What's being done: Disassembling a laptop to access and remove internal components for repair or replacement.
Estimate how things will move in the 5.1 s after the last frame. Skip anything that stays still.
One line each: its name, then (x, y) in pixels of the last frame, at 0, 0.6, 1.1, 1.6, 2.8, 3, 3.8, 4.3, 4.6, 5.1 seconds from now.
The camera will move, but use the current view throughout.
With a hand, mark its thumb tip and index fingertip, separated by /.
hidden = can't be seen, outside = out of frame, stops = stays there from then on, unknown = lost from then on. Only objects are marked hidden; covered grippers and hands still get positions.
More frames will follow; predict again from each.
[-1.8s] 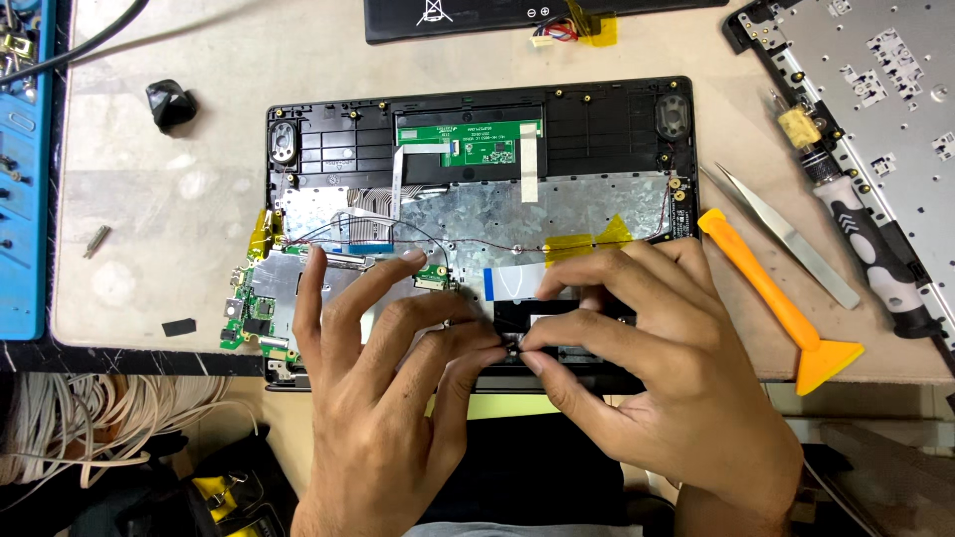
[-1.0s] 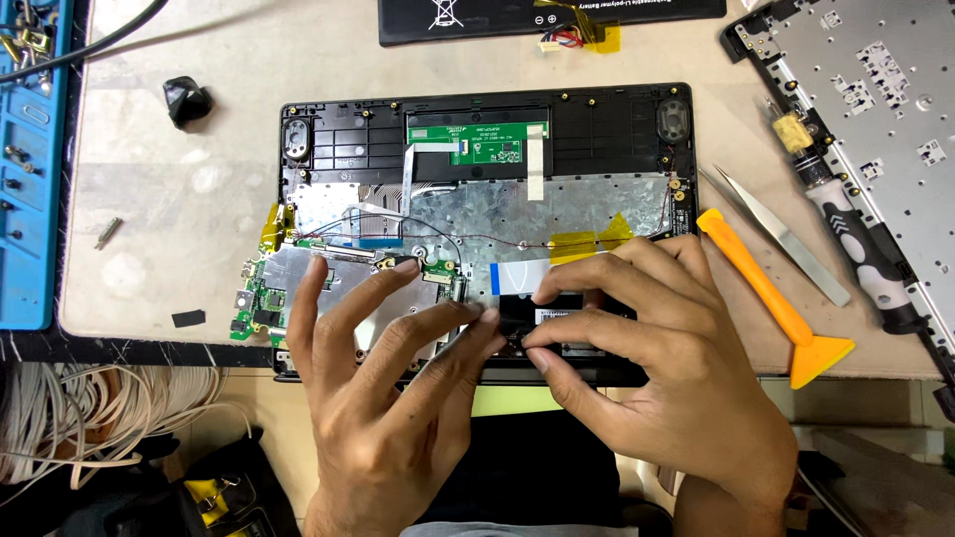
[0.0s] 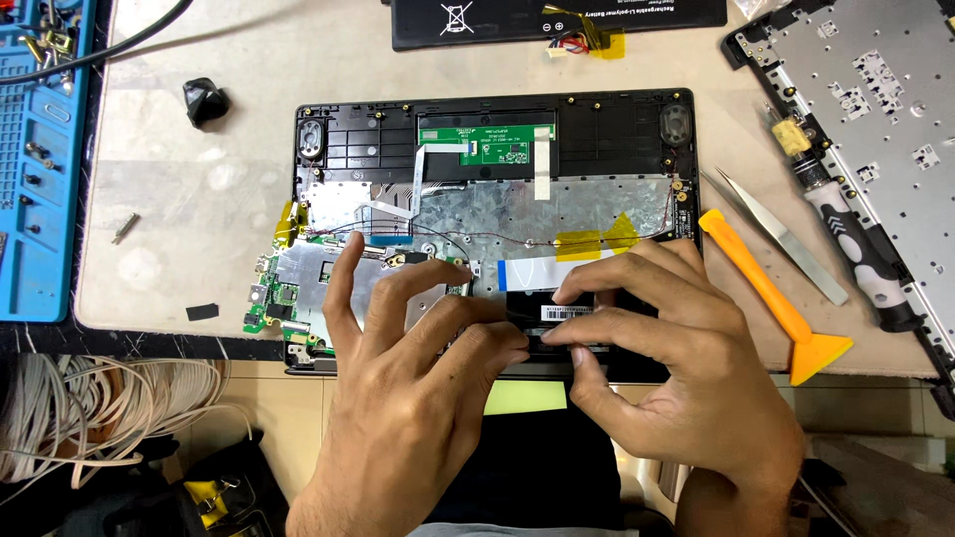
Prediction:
small black antenna tab on a thin wire: (537, 343) (532, 333) (526, 329) (516, 329) stops
left hand: (505, 338)/(517, 347) (498, 319)/(506, 331) (487, 323)/(511, 331) (488, 330)/(507, 308) (513, 343)/(495, 357) (513, 341)/(495, 357) (513, 352)/(499, 351) (503, 352)/(500, 352) (502, 346)/(501, 350) (505, 349)/(509, 346)
right hand: (572, 340)/(550, 344) (541, 344)/(543, 346) (536, 339)/(539, 331) (539, 337)/(534, 330) (539, 343)/(536, 344) (571, 298)/(559, 302) (643, 312)/(635, 297) (647, 348)/(622, 332) (553, 359)/(554, 335) (535, 336)/(540, 326)

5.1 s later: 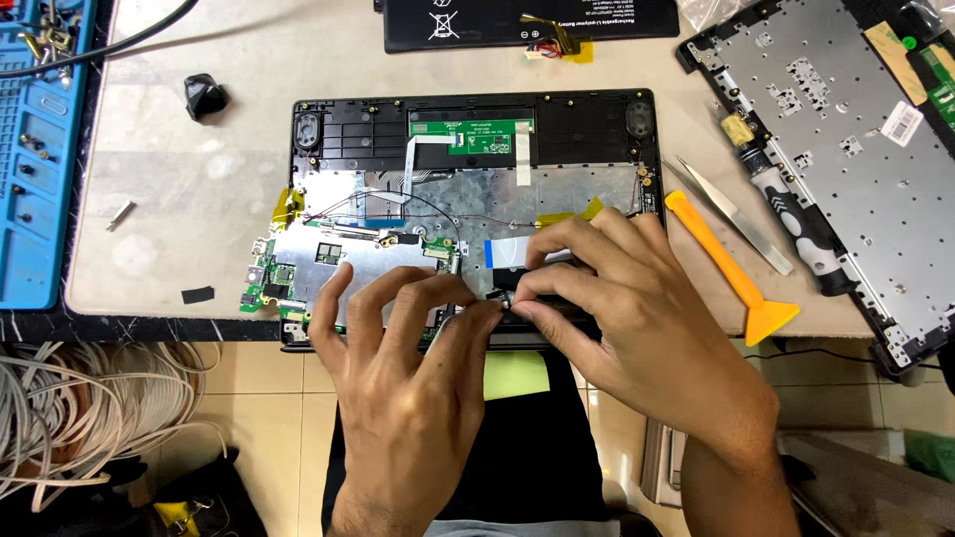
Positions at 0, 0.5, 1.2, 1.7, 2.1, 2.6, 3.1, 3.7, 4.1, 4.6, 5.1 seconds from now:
green motherboard with silver shield: (358, 268) (358, 268) (358, 268) (358, 268) (358, 268) (358, 268) (358, 268) (358, 268) (358, 272) (314, 284) (178, 256)
small black antenna tab on a thin wire: (501, 300) (498, 300) (493, 302) (474, 309) (458, 329) (460, 365) (450, 382) hidden hidden hidden hidden
left hand: (492, 311)/(494, 309) (479, 315)/(498, 311) (462, 331)/(488, 322) (451, 323)/(451, 318) (447, 330)/(437, 305) (431, 354)/(441, 351) (429, 372)/(437, 363) (281, 404)/(271, 349) (283, 335)/(171, 284) (247, 361)/(105, 325) (156, 407)/outside
right hand: (518, 304)/(522, 297) (515, 296)/(526, 292) (509, 302)/(518, 296) (490, 312)/(501, 309) (475, 340)/(482, 335) (470, 386)/(479, 370) (494, 345)/(490, 318) (438, 368)/(436, 315) (406, 387)/(436, 300) (373, 392)/(419, 300) (225, 259)/(241, 160)

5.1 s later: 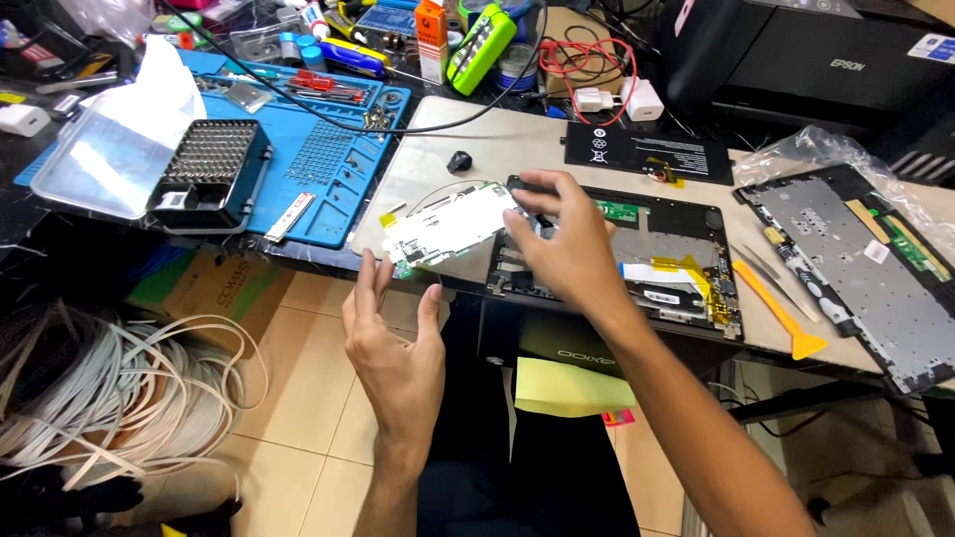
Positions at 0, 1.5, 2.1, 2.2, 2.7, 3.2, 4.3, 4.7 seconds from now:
green motherboard with silver shield: (448, 227) (424, 209) (428, 206) (428, 204) (429, 198) (434, 196) (459, 176) (459, 176)
left hand: (440, 289)/(368, 250) (459, 286)/(395, 248) (456, 279)/(404, 237) (459, 278)/(408, 240) (467, 274)/(415, 236) (470, 280)/(414, 237) (514, 235)/(462, 200) (476, 197)/(410, 160)
right hand: (506, 219)/(525, 177) (447, 172)/(450, 155) (442, 171)/(445, 155) (445, 172)/(446, 155) (450, 164)/(444, 155) (454, 167)/(448, 156) (574, 247)/(562, 238) (537, 247)/(529, 240)

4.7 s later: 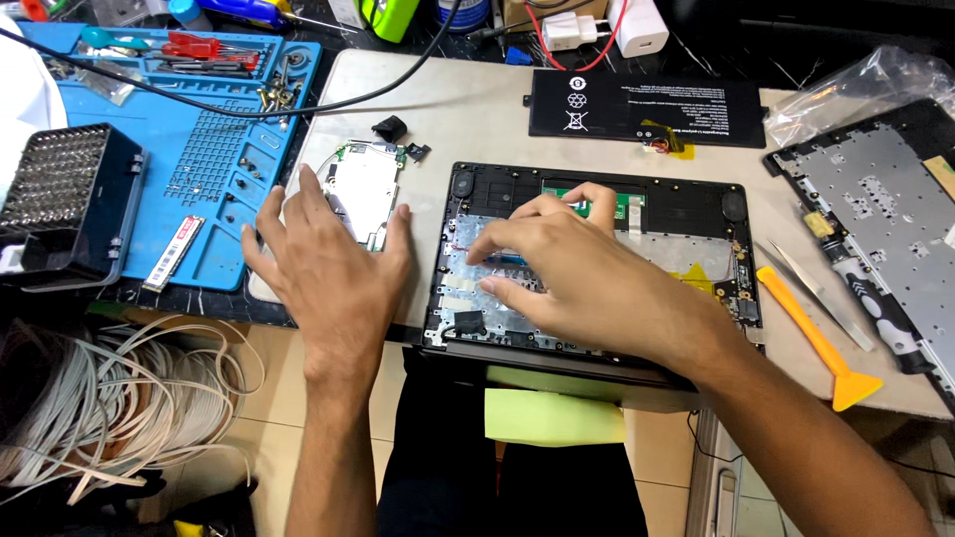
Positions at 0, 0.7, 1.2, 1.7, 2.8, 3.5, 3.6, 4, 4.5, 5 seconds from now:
green motherboard with silver shield: (363, 197) (354, 193) (350, 198) (356, 207) (385, 233) (349, 232) (348, 231) (350, 229) (375, 263) (362, 256)
small black antenna tab on a thin wire: (416, 152) (416, 152) (417, 91) hidden (559, 89) (527, 124) hidden hidden hidden hidden
left hand: (403, 208)/(303, 169) (391, 206)/(283, 152) (359, 210)/(304, 152) (296, 209)/(367, 167) (434, 264)/(277, 169) (407, 249)/(264, 182) (403, 248)/(260, 182) (394, 245)/(277, 172) (422, 278)/(309, 206) (407, 270)/(306, 200)
right hand: (480, 288)/(473, 271) (452, 257)/(446, 222) (448, 173)/(445, 128) (426, 186)/(420, 124) (477, 22)/(372, 92) (554, 99)/(535, 12) (551, 49)/outside (454, 215)/(379, 111) (418, 47)/(331, 133) (401, 13)/(349, 58)

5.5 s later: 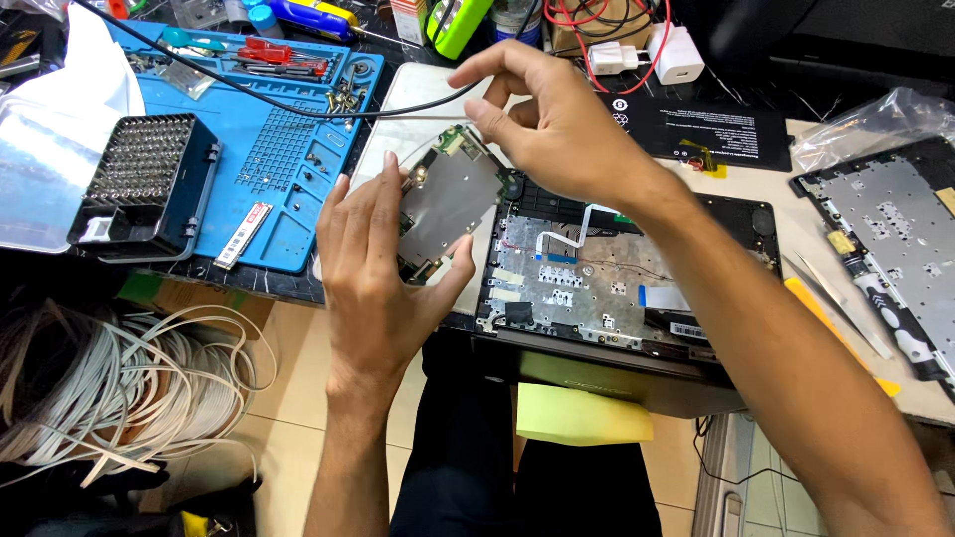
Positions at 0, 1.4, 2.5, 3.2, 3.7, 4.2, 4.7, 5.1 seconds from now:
green motherboard with silver shield: (446, 201) (424, 208) (480, 232) (479, 236) (477, 243) (477, 238) (472, 240) (458, 241)
left hand: (461, 229)/(393, 160) (452, 226)/(369, 169) (409, 221)/(486, 197) (405, 228)/(499, 207) (400, 231)/(499, 201) (402, 225)/(498, 200) (425, 243)/(487, 230) (459, 255)/(455, 216)
right hand: (463, 107)/(451, 90) (485, 167)/(448, 159) (496, 106)/(484, 116) (490, 104)/(481, 114) (486, 106)/(475, 112) (487, 105)/(477, 104) (501, 137)/(483, 135) (504, 148)/(478, 144)

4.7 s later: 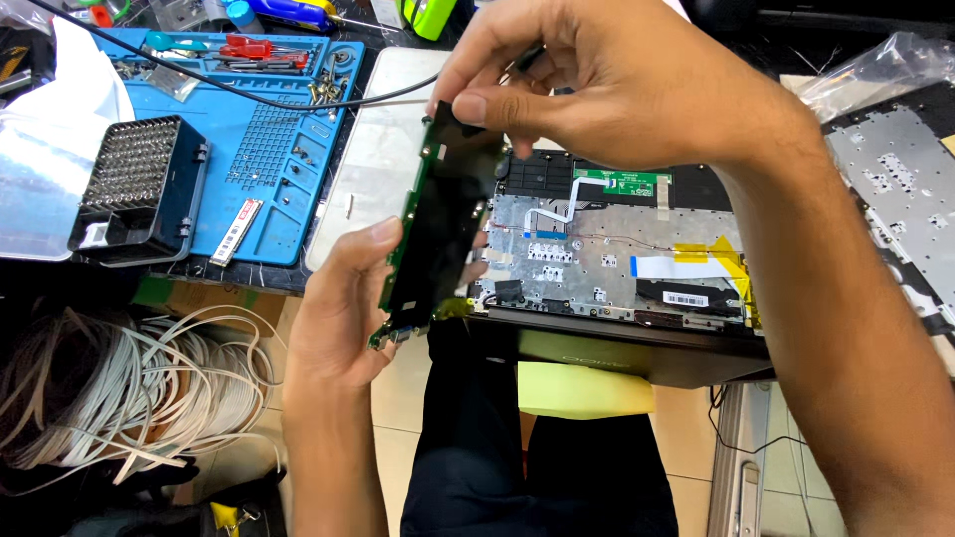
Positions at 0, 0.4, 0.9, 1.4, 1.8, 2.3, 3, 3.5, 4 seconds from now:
green motherboard with silver shield: (443, 221) (430, 221) (418, 205) (410, 205) (406, 204) (411, 205) (405, 206) (422, 211) (433, 209)
left hand: (395, 226)/(463, 211) (434, 236)/(429, 198) (441, 224)/(396, 182) (434, 223)/(364, 166) (434, 218)/(361, 166) (439, 223)/(376, 171) (425, 225)/(377, 186) (439, 231)/(383, 180) (448, 221)/(379, 179)
right hand: (458, 111)/(441, 111) (462, 123)/(441, 122) (435, 154)/(430, 154) (438, 169)/(430, 169) (437, 173)/(431, 172) (437, 178)/(434, 177) (455, 178)/(448, 182) (562, 226)/(539, 213) (598, 246)/(579, 245)

